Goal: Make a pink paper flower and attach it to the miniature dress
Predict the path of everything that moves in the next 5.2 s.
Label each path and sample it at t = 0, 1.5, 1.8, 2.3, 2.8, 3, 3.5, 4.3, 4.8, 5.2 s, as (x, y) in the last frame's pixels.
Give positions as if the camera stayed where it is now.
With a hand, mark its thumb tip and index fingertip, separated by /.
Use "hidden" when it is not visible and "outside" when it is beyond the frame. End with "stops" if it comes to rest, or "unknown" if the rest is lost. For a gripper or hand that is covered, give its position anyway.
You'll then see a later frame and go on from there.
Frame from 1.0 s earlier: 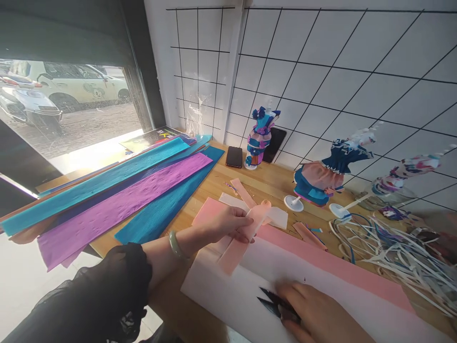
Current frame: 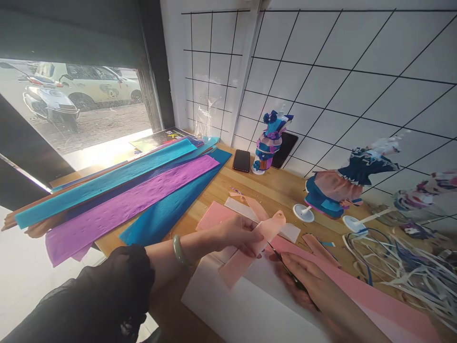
black and yellow thread snips: (289, 272) (280, 259) (278, 256) (276, 252) (278, 248) (282, 241) (302, 246) stops
folded pink paper strip: (250, 251) (244, 259) (243, 259) (242, 260) (243, 262) (239, 264) (244, 258) (242, 226) (251, 216) (253, 215)
left hand: (271, 238)/(264, 246) (274, 242)/(267, 248) (272, 242)/(268, 249) (273, 246)/(267, 251) (272, 248)/(267, 253) (271, 247)/(262, 251) (265, 228)/(257, 230) (240, 195)/(237, 201) (248, 186)/(244, 194) (248, 188)/(246, 196)
right hand: (281, 250)/(278, 267) (275, 246)/(279, 268) (274, 246)/(280, 269) (272, 246)/(278, 267) (278, 244)/(280, 261) (285, 247)/(287, 253) (262, 255)/(258, 254) (240, 239)/(240, 244) (250, 233)/(257, 246) (252, 232)/(255, 242)

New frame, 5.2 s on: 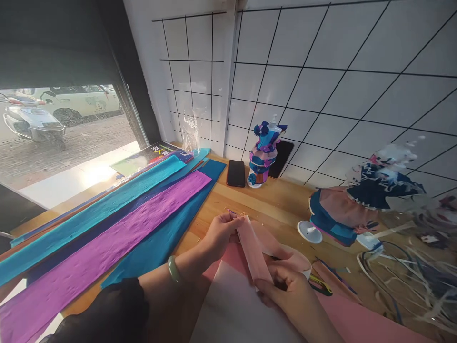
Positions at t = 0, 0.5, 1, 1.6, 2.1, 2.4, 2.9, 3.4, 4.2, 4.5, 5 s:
folded pink paper strip: (253, 252) (253, 252) (256, 251) (254, 244) (253, 245) (253, 246) (255, 244) (253, 243) stops
left hand: (245, 218)/(244, 225) (245, 217)/(244, 224) (242, 214)/(252, 225) (260, 244)/(262, 248) (259, 245)/(259, 248) (260, 247)/(260, 249) (262, 257)/(263, 256) (262, 261)/(263, 260) (262, 270)/(269, 266) (259, 273)/(268, 263) (260, 274)/(265, 273)
right hand: (255, 277)/(259, 289) (255, 277)/(259, 287) (257, 273)/(260, 284) (259, 270)/(258, 269) (262, 283)/(260, 266) (263, 283)/(256, 281) (260, 279)/(254, 282) (260, 275)/(258, 278) (261, 271)/(259, 274) (261, 269)/(260, 274) (260, 269)/(262, 276)

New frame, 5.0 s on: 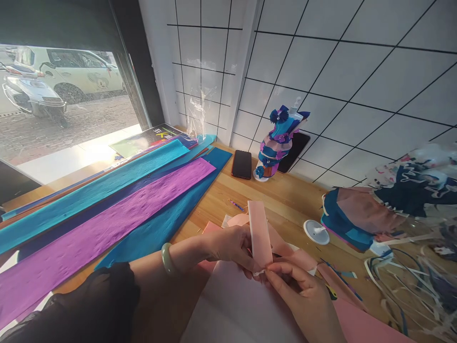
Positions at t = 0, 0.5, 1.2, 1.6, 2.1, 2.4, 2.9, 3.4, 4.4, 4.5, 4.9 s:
left hand: (265, 274)/(270, 273) (267, 272)/(271, 270) (270, 275)/(275, 273) (272, 251)/(271, 256) (268, 246)/(267, 255) (268, 250)/(266, 256) (270, 248)/(268, 253) (270, 245)/(267, 250) (265, 243)/(262, 245) (266, 246)/(265, 249) (267, 270)/(270, 260)
right hand: (265, 268)/(266, 275) (267, 269)/(268, 272) (271, 268)/(271, 258) (268, 267)/(267, 260) (273, 264)/(269, 253) (269, 265)/(268, 249) (268, 265)/(268, 250) (267, 268)/(268, 251) (262, 279)/(259, 284) (263, 279)/(259, 284) (263, 277)/(259, 278)

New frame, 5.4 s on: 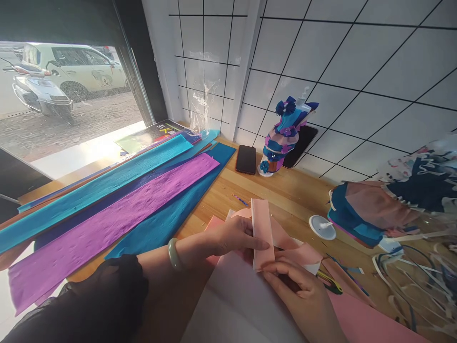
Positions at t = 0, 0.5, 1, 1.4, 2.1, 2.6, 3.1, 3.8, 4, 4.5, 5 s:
folded pink paper strip: (262, 234) (264, 233) (260, 232) (261, 233) (264, 232) (274, 230) (270, 232) (263, 235) (263, 236) (258, 237) (280, 229)
left hand: (271, 248)/(268, 249) (271, 259)/(272, 260) (267, 271)/(272, 269) (264, 272)/(271, 272) (268, 268)/(272, 265) (279, 252)/(273, 251) (275, 243)/(274, 249) (269, 231)/(269, 225) (269, 229)/(267, 224) (262, 215)/(263, 216) (265, 221)/(263, 203)
right hand: (265, 271)/(262, 276) (267, 269)/(262, 274) (269, 267)/(265, 272) (267, 268)/(267, 274) (269, 265)/(271, 257) (273, 261)/(274, 254) (271, 263)/(272, 256) (266, 267)/(265, 262) (266, 267)/(264, 263) (262, 269)/(260, 268) (278, 259)/(280, 252)

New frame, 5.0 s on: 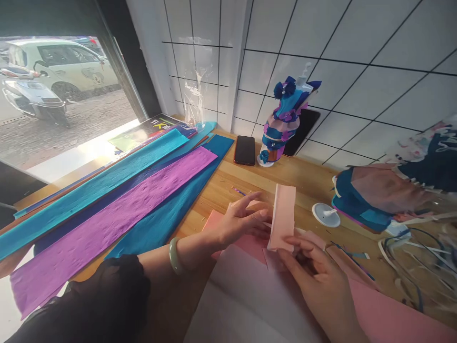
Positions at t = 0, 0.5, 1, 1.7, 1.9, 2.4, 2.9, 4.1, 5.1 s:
left hand: (266, 213)/(264, 195) (288, 258)/(285, 249) (285, 249)/(281, 250) (284, 247)/(279, 245) (285, 251)/(284, 244) (281, 249)/(282, 246) (281, 244)/(280, 243) (277, 242)/(278, 244) (280, 246)/(275, 242)
right hand: (280, 250)/(282, 243) (288, 248)/(289, 237) (289, 247)/(289, 236) (287, 247)/(290, 243) (287, 246)/(288, 241) (286, 248)/(281, 242) (288, 249)/(280, 241) (286, 247)/(280, 242) (285, 247)/(286, 243)

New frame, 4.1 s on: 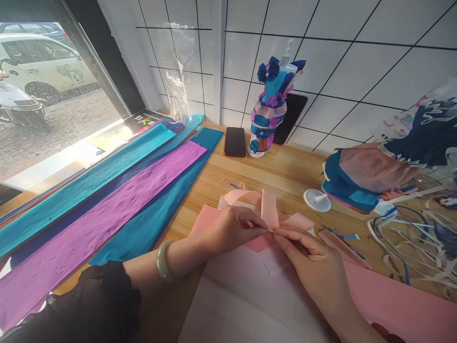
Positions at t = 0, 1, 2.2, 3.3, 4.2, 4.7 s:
folded pink paper strip: (269, 212) (270, 215) (264, 216) (262, 224) (256, 222) (253, 219)
left hand: (268, 232)/(270, 233) (272, 235)/(267, 231) (266, 227)/(264, 201) (263, 219)/(255, 188) (260, 210)/(262, 214) (256, 202)/(256, 205)
right hand: (278, 235)/(272, 231) (277, 235)/(278, 231) (269, 238)/(274, 218) (266, 240)/(262, 227) stops

